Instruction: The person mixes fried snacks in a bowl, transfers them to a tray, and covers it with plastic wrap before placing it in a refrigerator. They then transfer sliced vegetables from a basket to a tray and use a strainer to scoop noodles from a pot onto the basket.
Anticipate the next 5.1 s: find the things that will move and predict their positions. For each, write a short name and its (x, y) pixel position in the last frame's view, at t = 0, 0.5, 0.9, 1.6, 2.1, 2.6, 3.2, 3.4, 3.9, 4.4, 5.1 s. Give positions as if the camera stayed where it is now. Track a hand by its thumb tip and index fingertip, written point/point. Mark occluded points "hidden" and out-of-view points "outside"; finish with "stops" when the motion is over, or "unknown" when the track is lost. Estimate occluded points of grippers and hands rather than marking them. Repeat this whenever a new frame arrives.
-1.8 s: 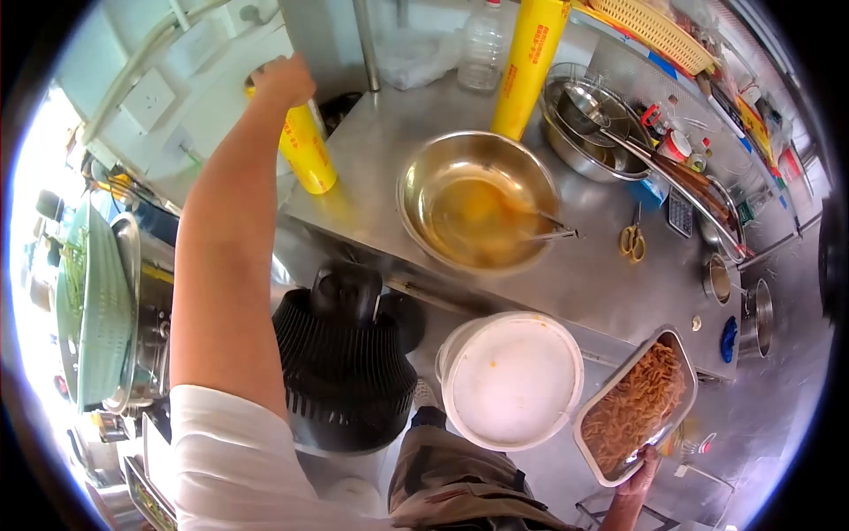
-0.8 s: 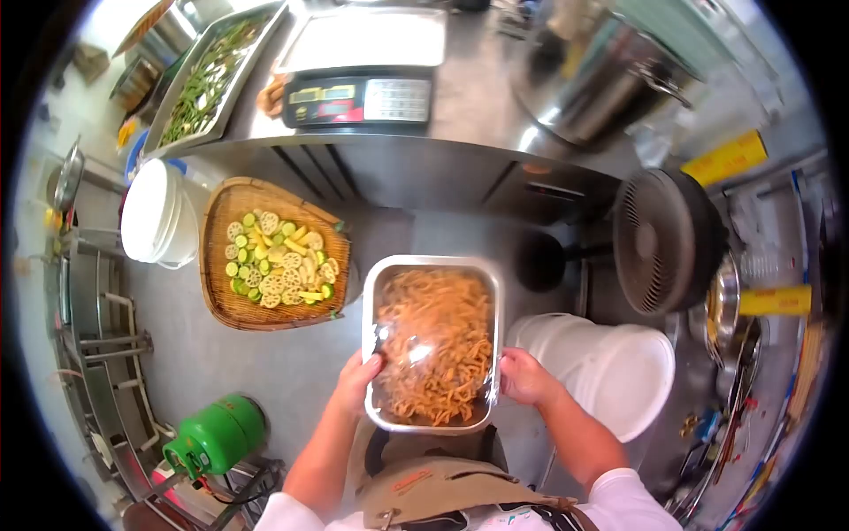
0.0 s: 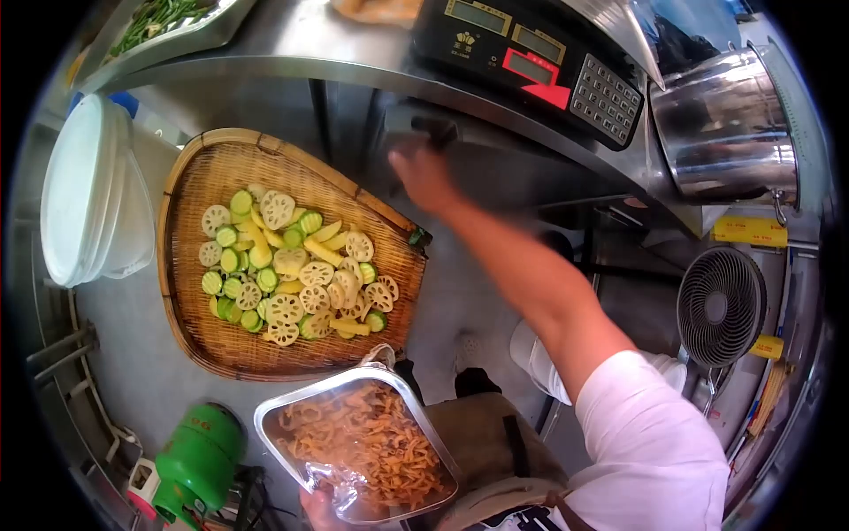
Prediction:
wrapped metal tray of fried snacks: (358, 447) hidden hidden hidden hidden (310, 430) (463, 240) (486, 204) (483, 131) (478, 121) hidden
woven bamboo basket: (284, 259) (289, 261) (283, 262) (277, 281) stops
pile of sliced vegetables: (292, 269) (299, 272) (292, 274) (282, 301) stops
steel refrigerator door: (484, 159) (484, 162) (484, 162) (484, 162) (484, 162) (507, 179) (577, 260) (571, 257) (572, 220) (572, 220) (536, 248)
right hand: (391, 155)/(405, 155) (396, 207)/(380, 223) (379, 248)/(369, 251) (374, 297)/(370, 296) (388, 166)/(403, 146) (397, 233)/(404, 215) (531, 380)/(531, 355) (550, 372)/(552, 349) (529, 311)/(531, 300) (521, 298)/(522, 290) (488, 348)/(479, 335)

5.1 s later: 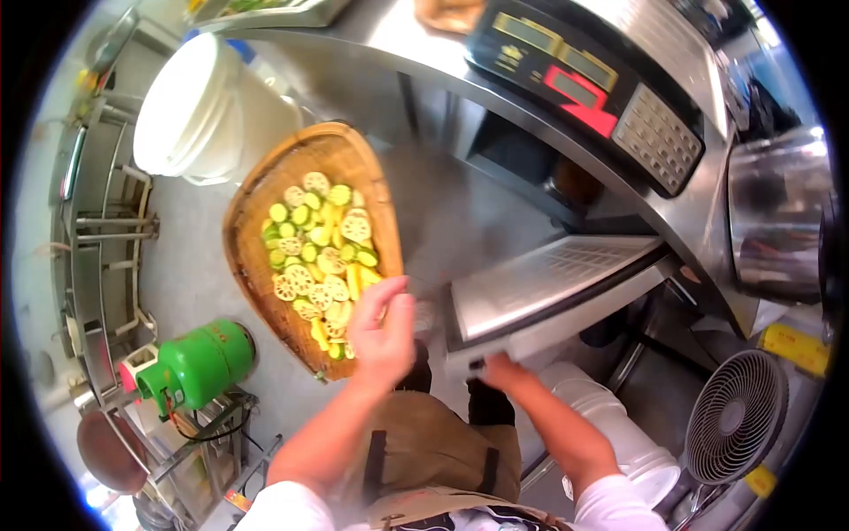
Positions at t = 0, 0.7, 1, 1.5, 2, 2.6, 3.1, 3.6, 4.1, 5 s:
woven bamboo basket: (314, 248) (292, 217) (279, 203) (99, 328) hidden hidden hidden hidden hidden hidden
pile of sliced vegetables: (320, 259) (326, 254) (325, 239) (291, 298) (143, 119) outside outside outside outside outside
steel refrigerator door: (557, 295) (528, 177) stops
left hand: (404, 301)/(402, 285) (251, 200)/(243, 195) (244, 192)/(236, 197) (180, 375)/(186, 355) unknown
right hand: (475, 363)/(474, 349) (418, 341)/(424, 335) (409, 317)/(414, 311) (402, 170)/(420, 156) unknown

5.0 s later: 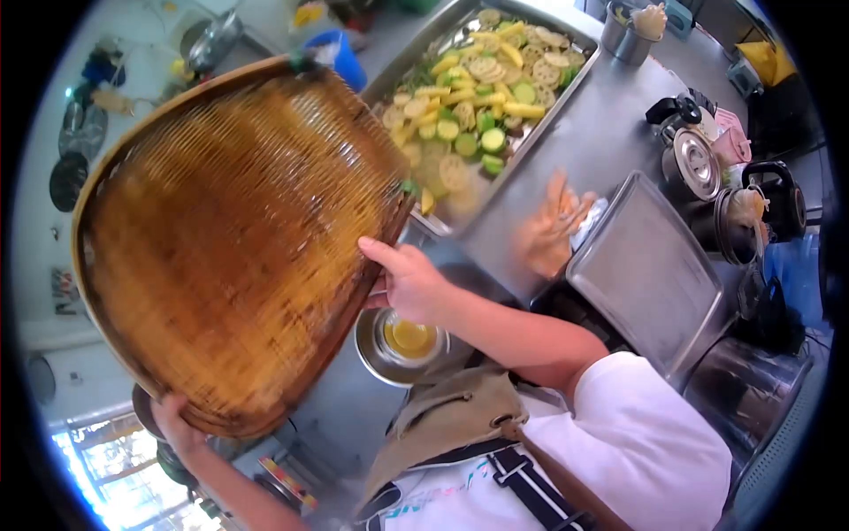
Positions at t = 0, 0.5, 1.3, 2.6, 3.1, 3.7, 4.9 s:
woven bamboo basket: (239, 246) (313, 415) (361, 514) (411, 349) (385, 361) (337, 489) hidden
left hand: (179, 393)/(169, 379) (319, 474)/(322, 465) outside (363, 366)/(377, 358) (336, 358)/(348, 353) (350, 521)/(350, 508) unknown
right hand: (364, 247)/(347, 255) (373, 415)/(372, 404) (340, 458)/(349, 453) (471, 356)/(469, 339) (447, 344)/(450, 333) (305, 449)/(316, 444) (252, 512)/(257, 512)

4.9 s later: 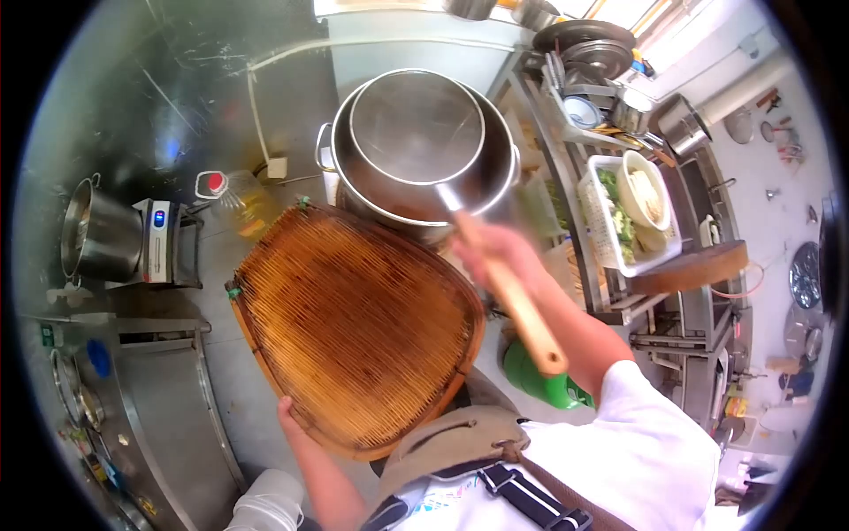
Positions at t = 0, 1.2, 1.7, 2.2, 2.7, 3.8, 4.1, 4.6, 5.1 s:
mesh strainer with wooden handle: (418, 129) (409, 135) (427, 175) (421, 139) (413, 178) (407, 166) (428, 170) (404, 167) (436, 176)
large clump of flat noodles: hidden hidden hidden (391, 192) hidden (400, 185) (393, 168) (392, 171) (400, 179)
right hand: (473, 231)/(455, 238) (518, 176)/(508, 153) (506, 205)/(508, 207) (526, 181)/(534, 181) (482, 211)/(486, 212) (467, 201)/(471, 211) (518, 169)/(521, 182) (445, 213)/(448, 221) (532, 169)/(539, 187)

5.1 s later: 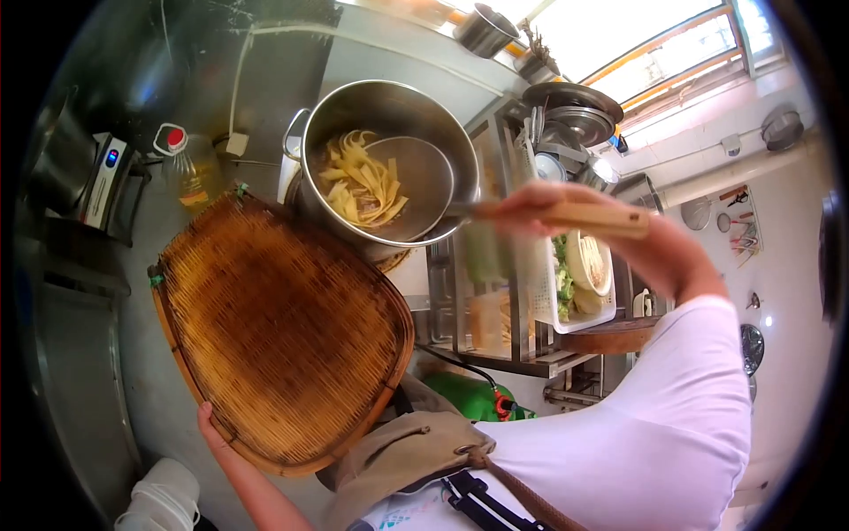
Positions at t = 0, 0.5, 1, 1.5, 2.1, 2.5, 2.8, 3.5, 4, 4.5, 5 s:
woven bamboo basket: hidden hidden hidden hidden hidden (276, 339) (276, 339) (275, 340) (275, 348) (279, 373) (282, 361)
mesh strainer with wooden handle: (398, 190) (358, 178) (395, 164) (421, 179) (425, 177) (427, 174) (429, 173) (417, 161) (394, 184) (298, 301) (323, 303)
large clump of flat noodles: (361, 182) (349, 191) (383, 158) (416, 175) (420, 172) (422, 171) (424, 171) (410, 166) (388, 205) (277, 368) (275, 362)
right hand: (501, 207)/(504, 227) (400, 234)/(403, 243) (453, 257)/(446, 269) (485, 297)/(477, 305) (480, 308)/(473, 313) (481, 311)/(473, 315) (480, 313)/(472, 317) (477, 306)/(462, 308) (473, 347)/(460, 344) (441, 444)/(435, 430) (468, 452)/(457, 435)

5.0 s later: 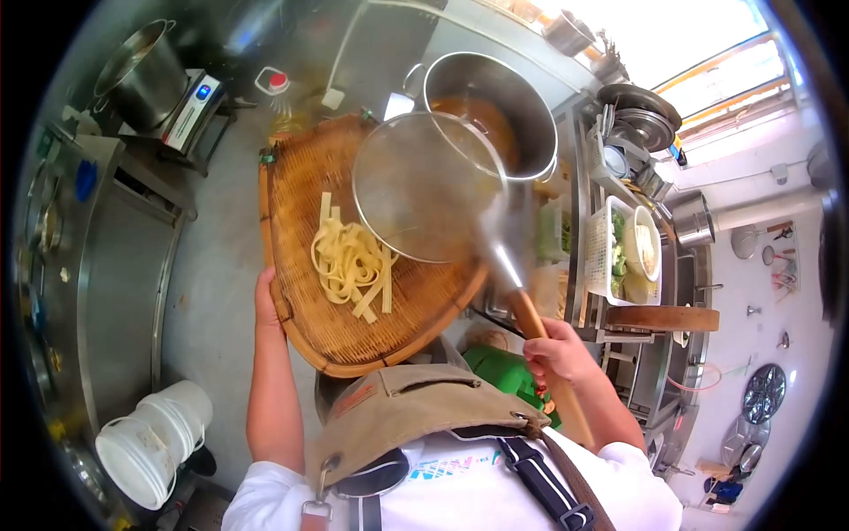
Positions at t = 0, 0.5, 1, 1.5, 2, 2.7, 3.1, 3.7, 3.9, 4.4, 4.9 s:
woven bamboo basket: (365, 252) (368, 235) (370, 230) (355, 243) (358, 244) (354, 240) (352, 241) (356, 245) (361, 239) (356, 255) (362, 239)
mesh strainer with wooden handle: (430, 187) (524, 79) (485, 105) (479, 98) (477, 116) (482, 110) (482, 100) (474, 111) (473, 110) (521, 113) (518, 94)
large clump of flat noodles: (352, 262) (358, 242) (363, 237) (348, 248) (349, 250) (347, 245) (346, 249) (348, 252) (352, 248) (347, 262) (354, 243)
small clump of flat noodles: hidden hidden hidden hidden hidden hidden (473, 100) (472, 117) (472, 122) (512, 105) (514, 96)
left hand: (273, 266)/(295, 259) (268, 258)/(286, 250) (276, 259)/(291, 252) (258, 274)/(269, 269) (254, 280)/(270, 274) (256, 274)/(267, 273) (255, 278)/(268, 274) (255, 289)/(269, 285) (257, 278)/(274, 273) (252, 292)/(268, 281) (262, 269)/(283, 258)
right hand: (528, 347)/(519, 333) (578, 177)/(571, 177) (546, 168)/(550, 161) (553, 153)/(555, 155) (545, 156)/(551, 168) (534, 147)/(539, 155) (543, 161)/(541, 172) (524, 153)/(528, 163) (524, 165)/(519, 174) (568, 220)/(553, 229) (558, 196)/(545, 198)

